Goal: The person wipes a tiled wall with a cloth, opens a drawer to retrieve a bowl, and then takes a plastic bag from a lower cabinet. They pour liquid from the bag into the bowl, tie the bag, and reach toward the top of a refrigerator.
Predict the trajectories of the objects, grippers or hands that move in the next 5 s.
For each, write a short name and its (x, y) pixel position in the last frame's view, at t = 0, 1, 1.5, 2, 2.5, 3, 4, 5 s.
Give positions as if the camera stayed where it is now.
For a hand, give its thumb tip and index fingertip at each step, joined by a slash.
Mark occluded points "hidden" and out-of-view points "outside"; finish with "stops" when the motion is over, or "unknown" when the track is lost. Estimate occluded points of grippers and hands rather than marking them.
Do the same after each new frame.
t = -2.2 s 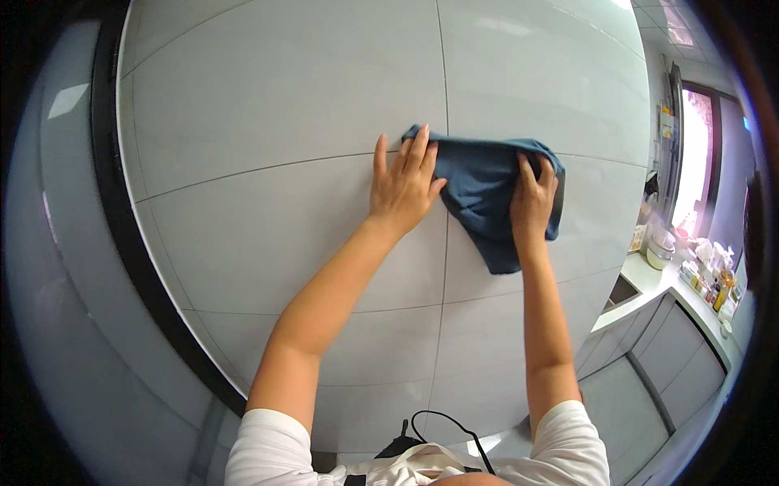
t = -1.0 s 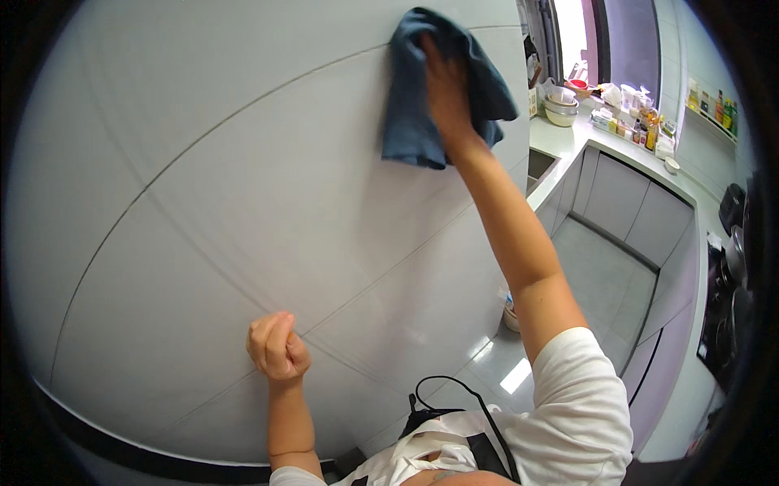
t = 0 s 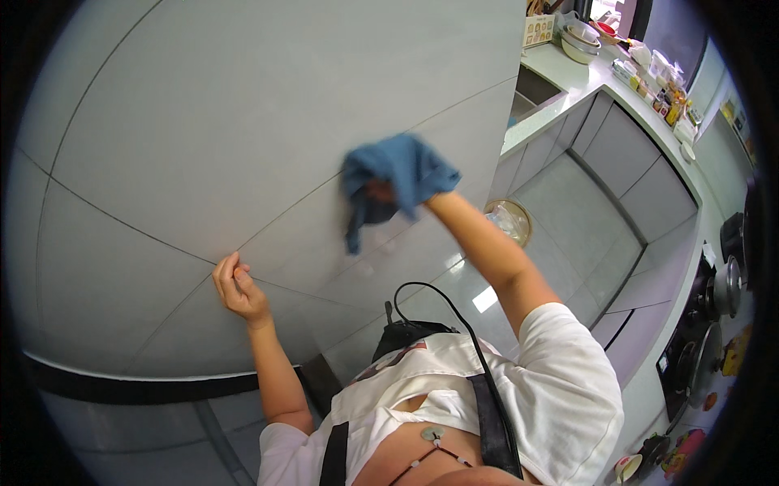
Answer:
blue cloth: (392, 177) (427, 149) (397, 225) (567, 331) (625, 272) (652, 217) (645, 122) (647, 112)
left hand: (235, 269)/(234, 255) (252, 295)/(258, 286) (287, 282)/(296, 276) (417, 266)/(417, 259) (582, 226)/(580, 220) (609, 155)/(608, 152) (617, 94)/(614, 93) (645, 107)/(645, 108)
right hand: (379, 186)/(373, 171) (409, 138)/(418, 119) (392, 246)/(376, 240) (584, 322)/(597, 313) (653, 263)/(661, 252) (674, 202)/(681, 191) (656, 101)/(654, 94) (675, 133)/(676, 133)

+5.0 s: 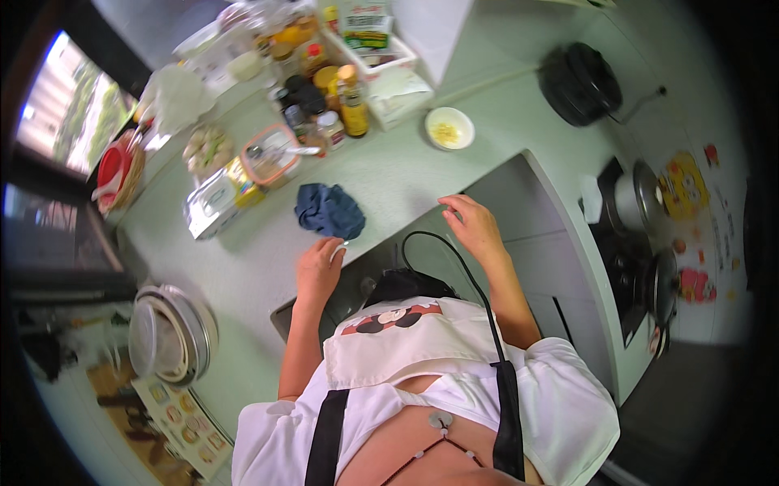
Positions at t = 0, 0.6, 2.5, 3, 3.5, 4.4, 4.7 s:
dish rack drawer: (589, 348) (589, 348) (589, 348) (589, 351) (580, 355) (569, 381) (567, 369)
left hand: (342, 251)/(340, 244) (509, 250)/(508, 245) (596, 341)/(595, 342) (584, 346)/(584, 347) (575, 345)/(573, 345) (568, 351)/(567, 350) (562, 355)/(562, 354)
right hand: (450, 214)/(445, 201) (568, 273)/(567, 265) (595, 368)/(595, 363) (594, 365)/(597, 359) (586, 373)/(587, 374) (572, 398)/(569, 401) (578, 360)/(576, 356)

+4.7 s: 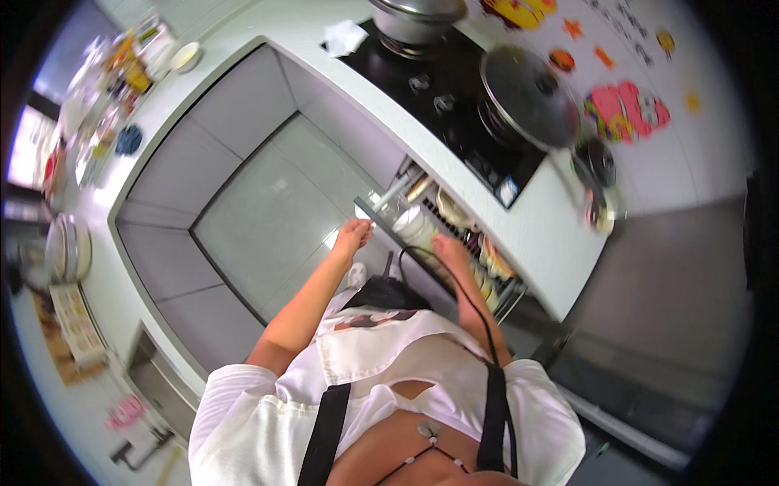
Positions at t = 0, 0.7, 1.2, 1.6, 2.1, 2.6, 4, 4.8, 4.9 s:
empty white bowl: (408, 221) (408, 222) (413, 220) (411, 204) (340, 202) (283, 274) (197, 351) (233, 120) (235, 117)
left hand: (365, 223)/(371, 224) (339, 269)/(344, 265) (331, 254)/(336, 250) (333, 248)/(339, 243) (315, 216)/(328, 207) (290, 290)/(277, 278) (215, 366)/(202, 357) (224, 140)/(231, 132) (227, 138)/(234, 130)
right hand: (436, 241)/(435, 238) (409, 231)/(411, 227) (414, 224)/(417, 218) (417, 206)/(423, 203) (371, 220)/(371, 213) (322, 277)/(315, 273) (207, 322)/(189, 312) (324, 109)/(326, 108) (342, 110)/(347, 107)

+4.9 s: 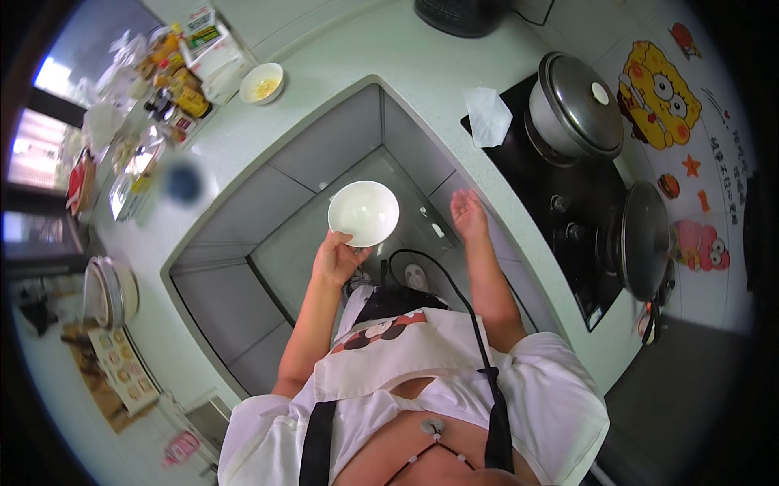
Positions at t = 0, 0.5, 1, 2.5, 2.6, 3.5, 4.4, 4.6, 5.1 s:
empty white bowl: (363, 214) (328, 175) (338, 174) (344, 174) (343, 175) (289, 214) (263, 221) (257, 222) (256, 220)
black-framed cabinet door: (493, 237) (477, 228) (457, 251) (485, 295) stops
black-framed cabinet door: (411, 146) (411, 146) (411, 146) (414, 155) (412, 154) (403, 146) (373, 146) (368, 145) (340, 140)
left hand: (351, 240)/(353, 219) (307, 191)/(317, 172) (316, 184)/(330, 167) (330, 193)/(330, 172) (329, 195)/(329, 174) (274, 236)/(280, 214) (247, 244)/(254, 219) stops
right hand: (467, 196)/(469, 189) (470, 189)/(480, 183) (439, 256)/(441, 261) (471, 182)/(462, 173) (472, 182)/(464, 173) (451, 191)/(437, 178) (361, 176)/(368, 172) (347, 171)/(354, 163) (328, 169)/(331, 162)

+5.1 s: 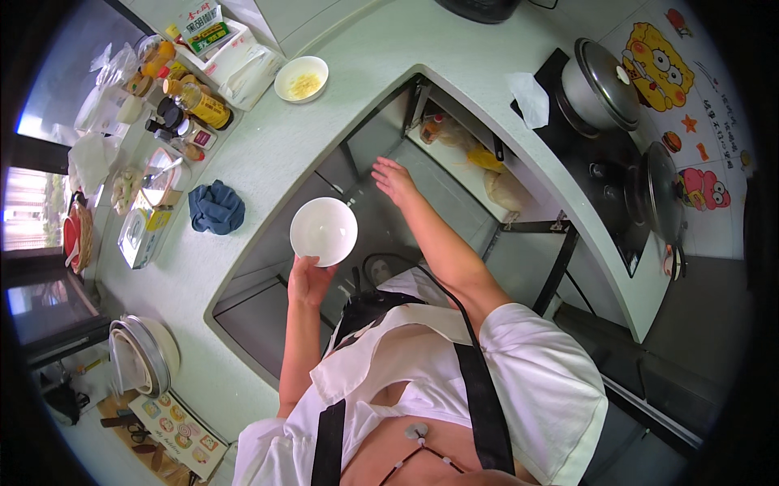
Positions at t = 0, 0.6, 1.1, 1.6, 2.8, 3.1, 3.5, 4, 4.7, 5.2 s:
empty white bowl: (324, 232) (356, 213) (372, 220) (398, 205) (412, 154) (415, 153) (435, 162) (425, 158) (418, 162) (419, 160)
oil bottle with red cap: (431, 128) (431, 128) (431, 128) (431, 128) (430, 129) (446, 145) (483, 176) (475, 169) stops
left hand: (316, 261)/(310, 233) (344, 242)/(341, 210) (363, 249)/(357, 220) (396, 230)/(391, 211) (407, 166)/(401, 154) (411, 165)/(408, 155) (428, 172)/(426, 161) (420, 168)/(416, 157) (412, 173)/(408, 161) (413, 171)/(409, 159)
right hand: (381, 165)/(379, 158) (473, 245)/(468, 237) (481, 239)/(476, 231) (488, 212)/(483, 207) (430, 124)/(438, 118) (459, 146)/(466, 141) (497, 171)/(503, 166) (486, 181)/(492, 175) (438, 155)/(439, 152) (441, 166)/(444, 162)

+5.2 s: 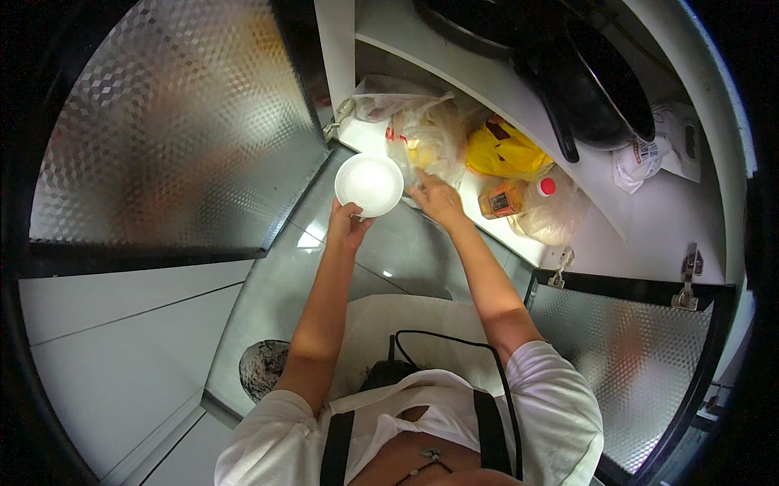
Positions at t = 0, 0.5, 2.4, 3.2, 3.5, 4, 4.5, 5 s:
empty white bowl: (369, 185) (379, 189) (382, 192) (373, 186) (369, 179) (344, 204) (260, 321) hidden
small clear plastic bag with yellow contents: (421, 152) (421, 152) (467, 137) (481, 217) (463, 241) (506, 182) hidden hidden
left hand: (360, 211)/(351, 187) (369, 216)/(360, 190) (372, 218)/(363, 195) (364, 212)/(354, 190) (360, 207)/(349, 184) (332, 242)/(322, 208) (238, 407)/(224, 310) unknown
right hand: (417, 187)/(420, 179) (439, 165)/(442, 147) (498, 133)/(493, 123) (506, 180)/(493, 174) (460, 208)/(453, 203) (479, 195)/(468, 195) (620, 166)/(571, 192) unknown

